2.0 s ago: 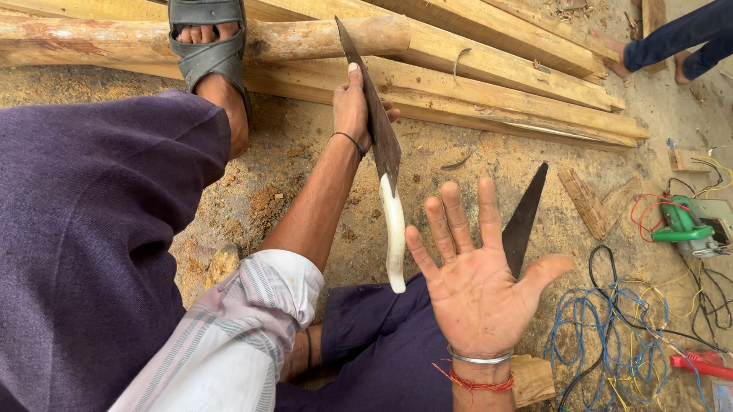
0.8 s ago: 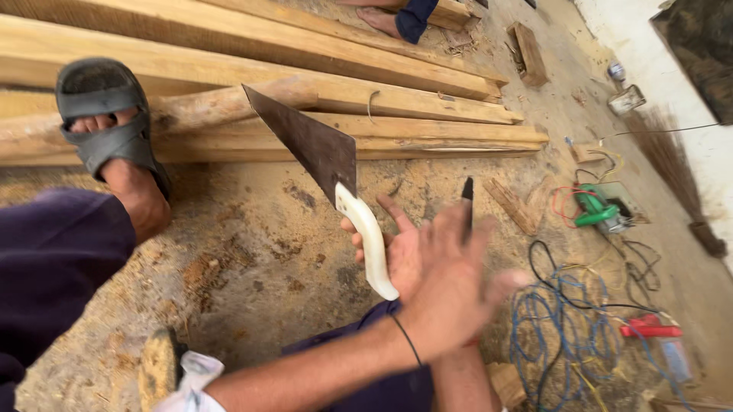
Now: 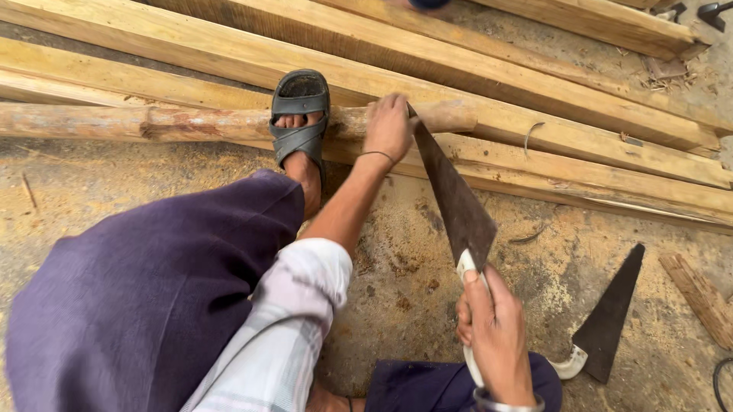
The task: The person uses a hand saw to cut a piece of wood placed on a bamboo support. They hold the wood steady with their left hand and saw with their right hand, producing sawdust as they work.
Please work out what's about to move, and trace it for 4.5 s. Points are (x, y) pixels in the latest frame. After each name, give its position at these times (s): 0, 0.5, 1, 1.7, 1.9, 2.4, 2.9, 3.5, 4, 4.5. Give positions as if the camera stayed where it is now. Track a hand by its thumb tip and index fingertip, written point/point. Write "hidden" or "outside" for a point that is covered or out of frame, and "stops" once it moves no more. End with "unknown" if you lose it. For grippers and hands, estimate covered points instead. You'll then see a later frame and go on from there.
hand saw with white handle: (464, 223) (479, 232) (455, 187) (470, 255) (468, 262) (458, 282) (432, 176) (442, 185) (470, 257) (478, 277)
left hand: (415, 115)/(403, 90) (397, 114)/(387, 101) (397, 119)/(385, 102) (384, 130)/(386, 103) (378, 135)/(382, 112) (378, 143)/(383, 122) (384, 140)/(385, 123) stops
right hand: (470, 277)/(459, 286) (475, 281)/(466, 290) (461, 234)/(453, 235) (478, 311)/(479, 300) (477, 309)/(476, 300) (474, 310)/(467, 309) (434, 224)/(429, 235) (445, 228)/(439, 246) (470, 288)/(461, 310) (475, 304)/(466, 321)

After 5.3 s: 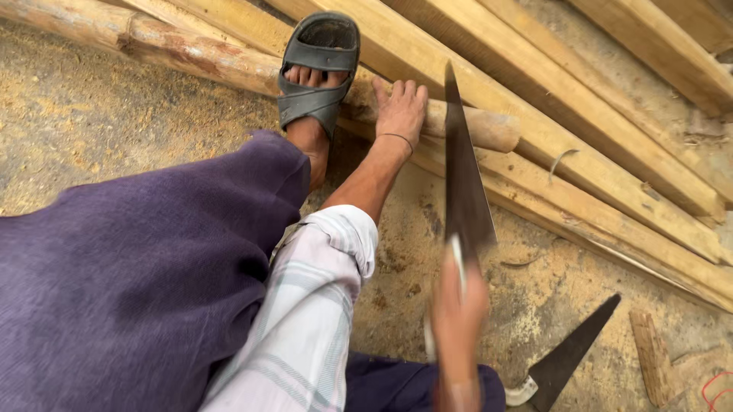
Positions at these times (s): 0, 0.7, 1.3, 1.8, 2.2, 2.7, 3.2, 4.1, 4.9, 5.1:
hand saw with white handle: (466, 204) (462, 155) (462, 166) (471, 261) (449, 250) (455, 151) (436, 250) (455, 198) (470, 192) (473, 204)
right hand: (451, 251)/(439, 269) (448, 204)/(436, 221) (450, 209)/(439, 224) (458, 295)/(444, 305) (434, 277)/(423, 291) (434, 206)/(425, 218) (415, 306)/(416, 303) (447, 253)/(439, 261) (455, 248)/(445, 254) (452, 264)/(441, 271)

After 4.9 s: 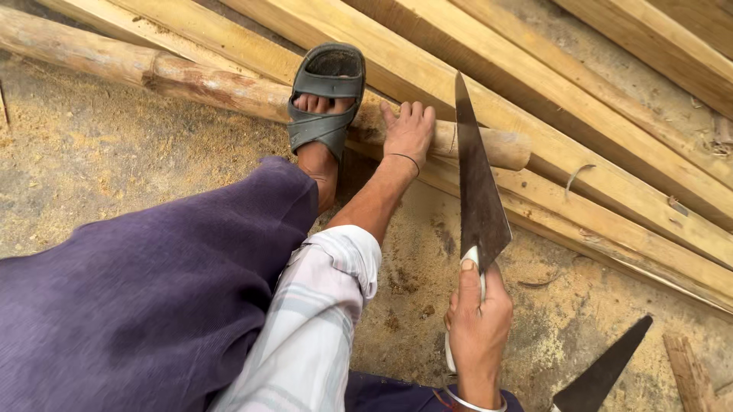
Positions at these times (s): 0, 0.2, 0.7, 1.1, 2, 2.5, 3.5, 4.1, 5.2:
hand saw with white handle: (482, 212) (486, 224) (465, 280) (467, 167) (459, 295) (457, 237) (427, 269) (402, 262) (430, 270)
left hand: (418, 132)/(425, 117) (416, 138)/(424, 121) (416, 135)/(423, 120) (406, 137)/(421, 117) (415, 134)/(423, 117) (413, 132)/(422, 117) (411, 135)/(421, 118) (405, 161)/(405, 118) (408, 161)/(407, 120)
right hand: (469, 270)/(459, 276) (467, 287)/(456, 293) (454, 319)/(443, 316) (451, 211)/(438, 221) (439, 336)/(441, 318) (447, 266)/(435, 277) (402, 316)/(399, 326) (373, 308)/(375, 307) (426, 319)/(446, 300)

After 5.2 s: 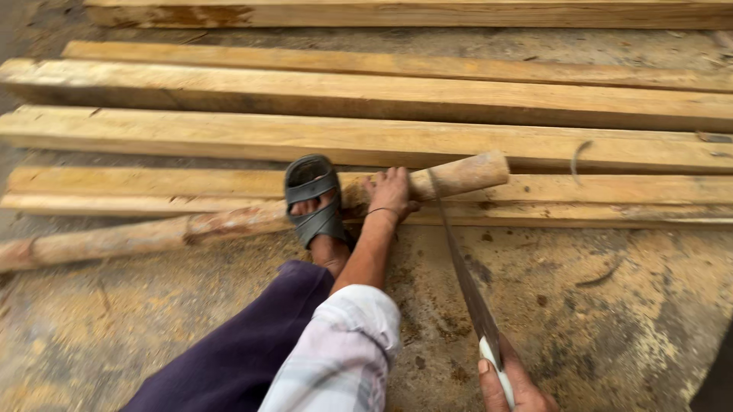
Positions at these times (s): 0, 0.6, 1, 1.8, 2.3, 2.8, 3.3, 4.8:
hand saw with white handle: (475, 303) hidden hidden (503, 306) (458, 215) (450, 202) (492, 263) (469, 243)
left hand: (418, 208)/(402, 174) (413, 203)/(405, 174) (404, 185)/(404, 168) (407, 187)/(408, 170) (408, 188)/(410, 170) (409, 183)/(411, 170) stops

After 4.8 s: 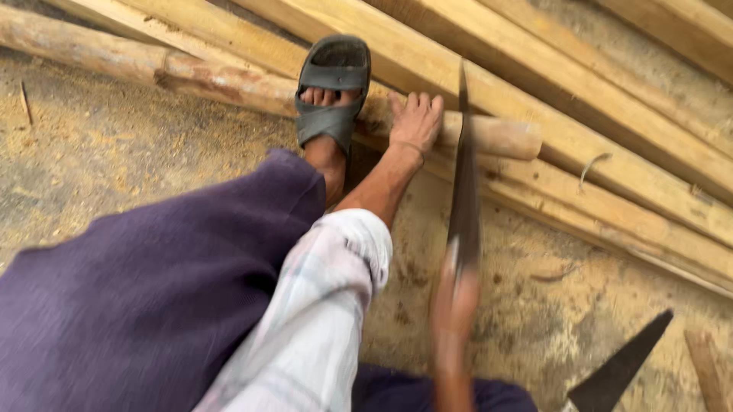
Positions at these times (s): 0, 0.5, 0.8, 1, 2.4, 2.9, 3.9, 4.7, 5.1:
hand saw with white handle: (465, 208) (474, 155) (449, 282) (457, 285) (454, 318) (457, 292) (453, 283) (461, 228) (469, 174)
left hand: (426, 121)/(433, 106) (427, 121)/(434, 107) (430, 115)/(434, 109) (428, 117)/(432, 109) (413, 131)/(422, 111) (417, 125)/(426, 111) (420, 119)/(427, 104) (418, 122)/(426, 112) (416, 127)/(427, 107)
right hand: (452, 247)/(439, 267) (458, 205)/(450, 233) (438, 335)/(437, 338) (446, 330)/(444, 325) (450, 353)/(432, 365) (452, 322)/(433, 331) (434, 318)/(426, 339) (455, 262)/(441, 265) (456, 219)/(443, 229)

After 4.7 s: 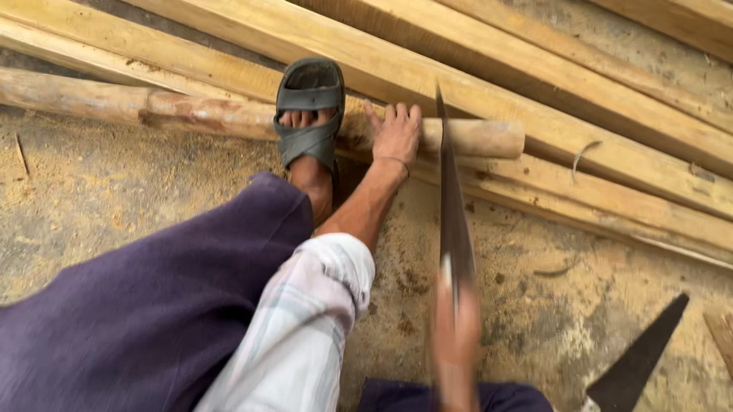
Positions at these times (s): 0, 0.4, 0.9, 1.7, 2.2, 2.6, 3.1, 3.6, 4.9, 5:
hand saw with white handle: (455, 231) (455, 176) (471, 278) (455, 171) (468, 266) (460, 278) (457, 177) (455, 168) (479, 282) (478, 282)
right hand: (451, 266)/(439, 270) (447, 223)/(436, 234) (458, 336)/(462, 333) (448, 219)/(441, 230) (457, 307)/(451, 312) (447, 321)/(446, 317) (445, 226)/(439, 240) (445, 209)/(435, 230) (467, 329)/(465, 335) (477, 339)/(479, 321)

